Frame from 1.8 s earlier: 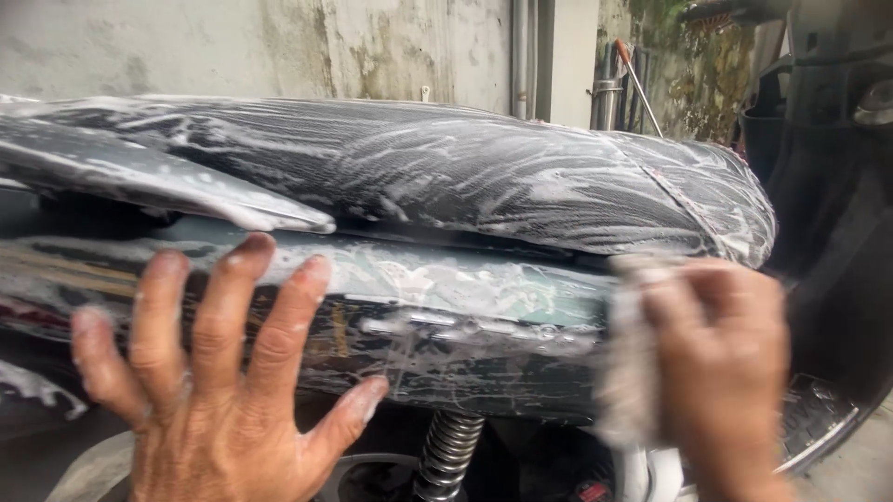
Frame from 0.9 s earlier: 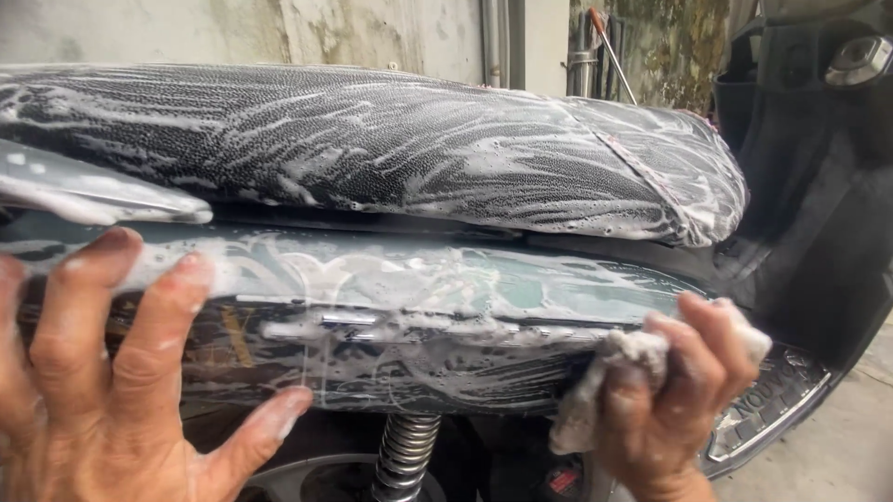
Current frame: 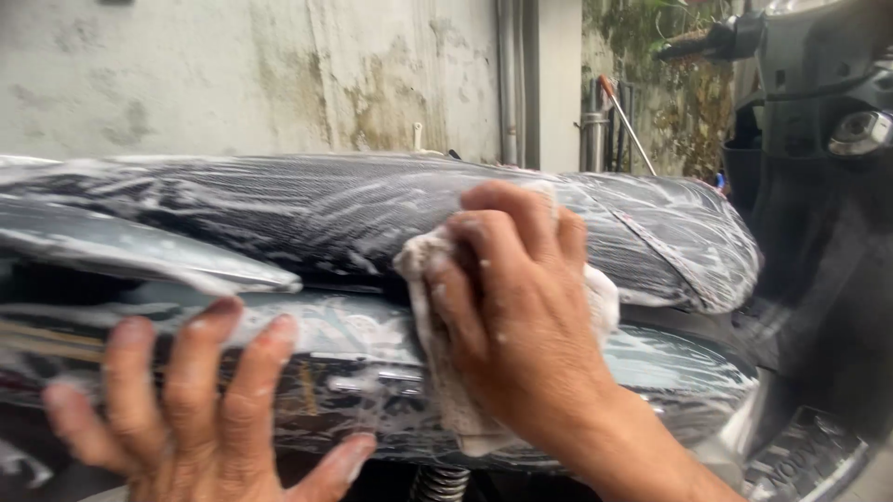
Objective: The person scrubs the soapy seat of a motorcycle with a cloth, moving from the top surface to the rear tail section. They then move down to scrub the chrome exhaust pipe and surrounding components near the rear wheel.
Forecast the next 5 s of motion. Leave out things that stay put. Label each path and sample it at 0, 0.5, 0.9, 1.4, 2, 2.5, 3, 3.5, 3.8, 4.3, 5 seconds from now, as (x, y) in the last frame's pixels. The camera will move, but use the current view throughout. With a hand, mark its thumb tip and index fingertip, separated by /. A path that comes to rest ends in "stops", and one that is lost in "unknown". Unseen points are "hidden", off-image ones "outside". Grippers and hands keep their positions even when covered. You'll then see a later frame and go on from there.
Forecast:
soapy white cloth: (481, 318) (337, 258) (435, 293) (176, 218) (265, 377) outside outside (29, 250) (38, 393) outside (56, 389)
left hand: (371, 436)/(280, 324) (289, 438)/(226, 340) (105, 469)/(81, 387) outside outside outside outside outside outside outside outside
right hand: (444, 256)/(456, 243) (239, 218)/(250, 202) (405, 235)/(423, 204) (29, 212)/(42, 174) (173, 441)/(192, 361) outside outside outside outside outside (21, 392)/outside

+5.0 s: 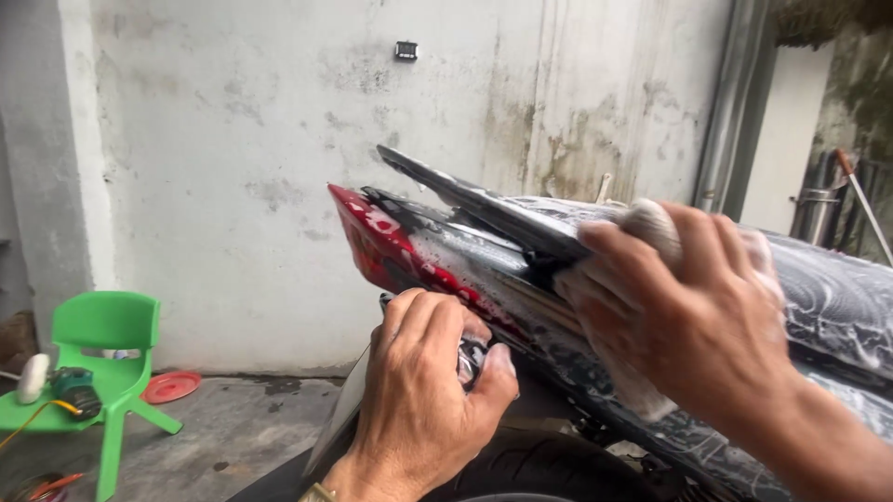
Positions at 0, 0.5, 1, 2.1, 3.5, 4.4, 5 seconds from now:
soapy white cloth: (635, 300) (625, 293) (655, 275) (789, 357) outside outside outside
left hand: (501, 353)/(479, 342) (499, 335)/(481, 328) (500, 302)/(485, 296) (607, 364)/(569, 316) outside outside outside
right hand: (579, 298)/(582, 224) (572, 281)/(589, 209) (603, 261)/(619, 171) (784, 315)/(828, 256) outside outside outside

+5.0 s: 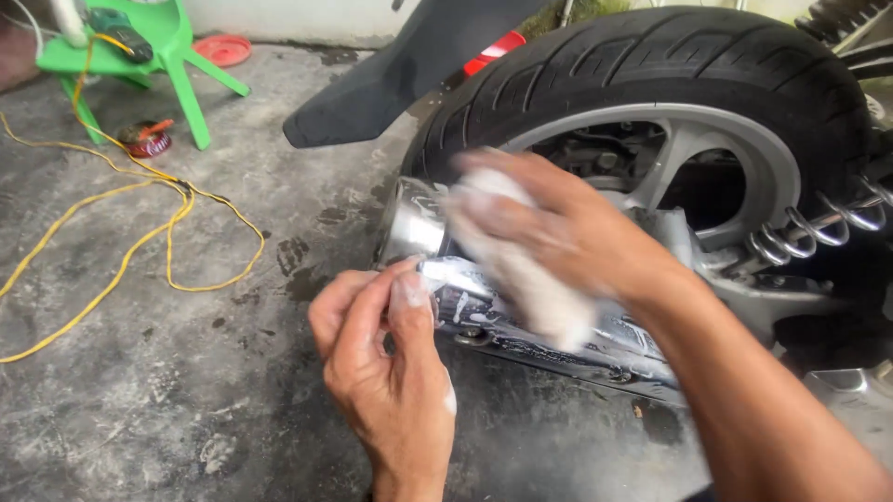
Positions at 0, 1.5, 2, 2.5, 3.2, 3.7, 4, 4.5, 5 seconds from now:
soapy white cloth: (519, 268) (590, 286) (720, 406) (733, 364) (742, 377) (738, 390) (755, 403) (742, 415) (709, 408)
left hand: (409, 291)/(412, 272) (412, 295)/(417, 294) (569, 298)/(552, 279) (642, 316)/(596, 340) (640, 318)/(600, 347) (631, 315)/(592, 349) (639, 321)/(595, 346) (638, 318)/(593, 343) (641, 328)/(597, 350)
right hand: (487, 210)/(472, 198) (565, 211)/(560, 201) (745, 355)/(752, 327) (746, 317)/(745, 303) (764, 326)/(744, 319) (782, 353)/(782, 338) (779, 374)/(775, 380) (783, 429)/(756, 409) (740, 419)/(723, 416)

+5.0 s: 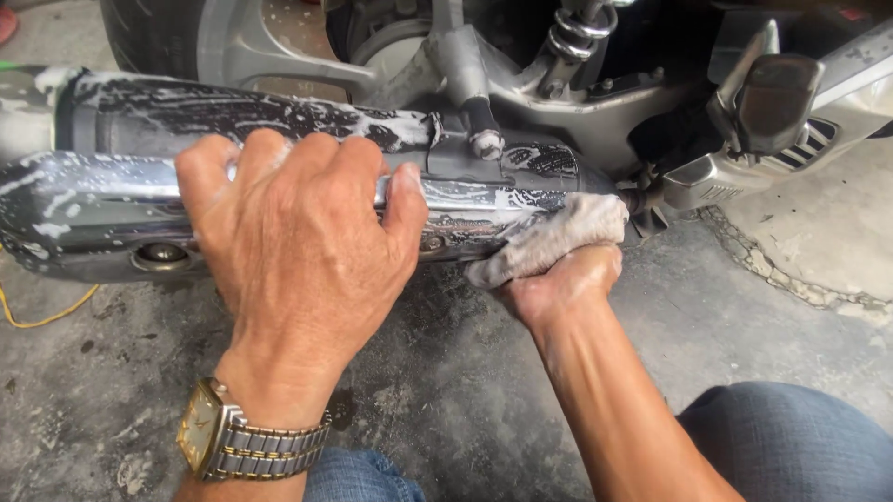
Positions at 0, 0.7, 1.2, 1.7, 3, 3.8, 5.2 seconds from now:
soapy white cloth: (554, 237) (576, 243) (581, 243) (605, 246) (544, 205) (566, 186) (574, 197)
left hand: (405, 163)/(361, 208) (411, 161)/(366, 195) (407, 170)/(365, 207) (409, 175)/(373, 206) (411, 167)/(377, 191) stops
right hand: (581, 236)/(571, 240) (611, 222)/(587, 211) (632, 218)/(601, 229) (643, 206)/(626, 201) (537, 130)/(569, 117) (551, 131)/(555, 116) (562, 142)/(571, 115)

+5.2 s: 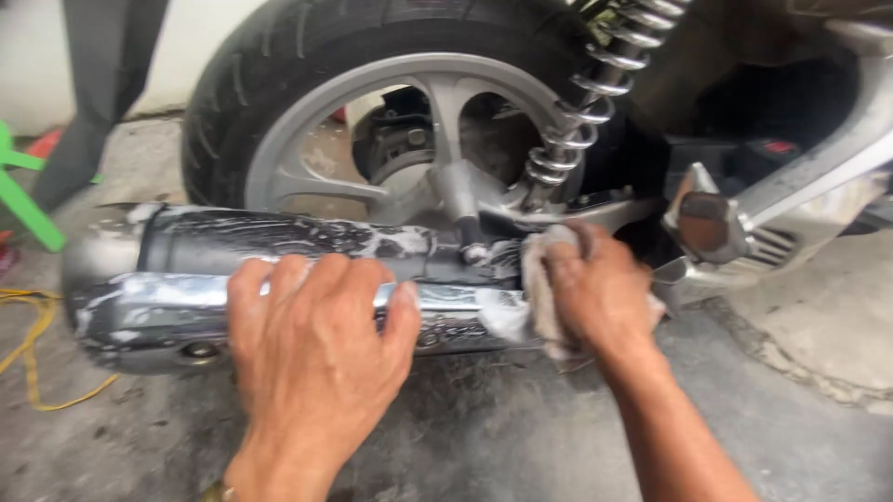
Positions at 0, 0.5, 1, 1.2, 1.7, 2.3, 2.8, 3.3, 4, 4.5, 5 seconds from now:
soapy white cloth: (554, 293) (558, 292) (545, 294) (570, 300) (559, 298) (494, 302) (445, 306) (353, 310) (240, 233) (252, 231) (223, 222)
left hand: (400, 286)/(376, 290) (408, 286)/(384, 286) (404, 286)/(383, 292) (404, 288)/(382, 289) (403, 286)/(379, 289) (397, 288)/(386, 281) (263, 272)/(251, 260) (154, 276)/(132, 258) (122, 251)/(61, 222) (110, 245)/(57, 217) (106, 254)/(55, 221)
right hand: (539, 247)/(547, 223) (560, 259)/(563, 235) (564, 272)/(561, 243) (570, 266)/(579, 242) (567, 270)/(573, 239) (505, 312)/(520, 261) (460, 323)/(469, 266) (354, 267)/(329, 208) (198, 224)/(174, 187) (215, 229)/(182, 178) (181, 234)/(140, 173)

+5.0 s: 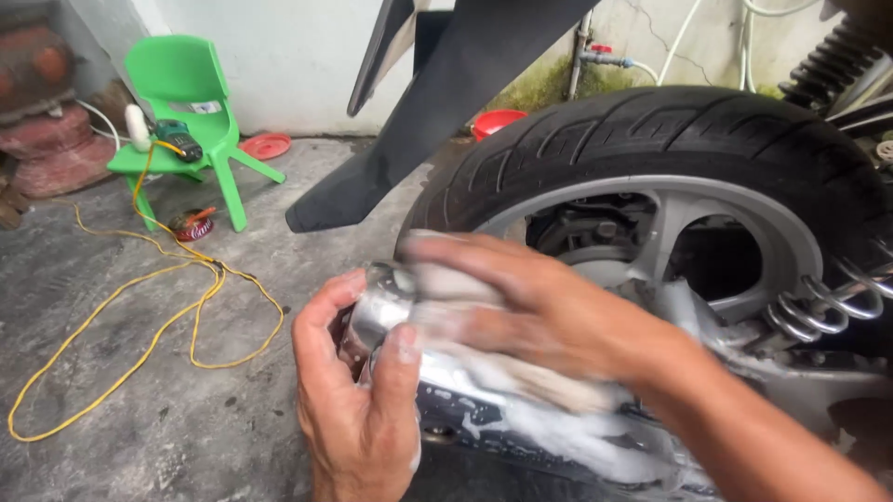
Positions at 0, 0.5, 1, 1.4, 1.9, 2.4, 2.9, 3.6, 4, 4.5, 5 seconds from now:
soapy white cloth: (488, 328) (477, 341) (391, 313) (340, 300) (343, 346) (347, 311) (363, 297) (367, 284) (343, 358) (341, 352) (357, 383)
left hand: (405, 342)/(360, 290) (401, 348)/(338, 289) (393, 354)/(307, 290) (316, 370)/(166, 245) (360, 337)/(323, 261) (326, 308)/(343, 250) (336, 277)/(377, 236) (377, 282)/(392, 227) (331, 368)/(339, 296) (321, 357)/(338, 295) (407, 439)/(345, 354)
right hand: (462, 337)/(423, 258) (443, 287)/(430, 243) (324, 267)/(321, 238) (269, 218)/(303, 217) (357, 330)/(344, 261) (486, 498)/(492, 320) (480, 479)/(499, 314) (485, 482)/(501, 310) stops

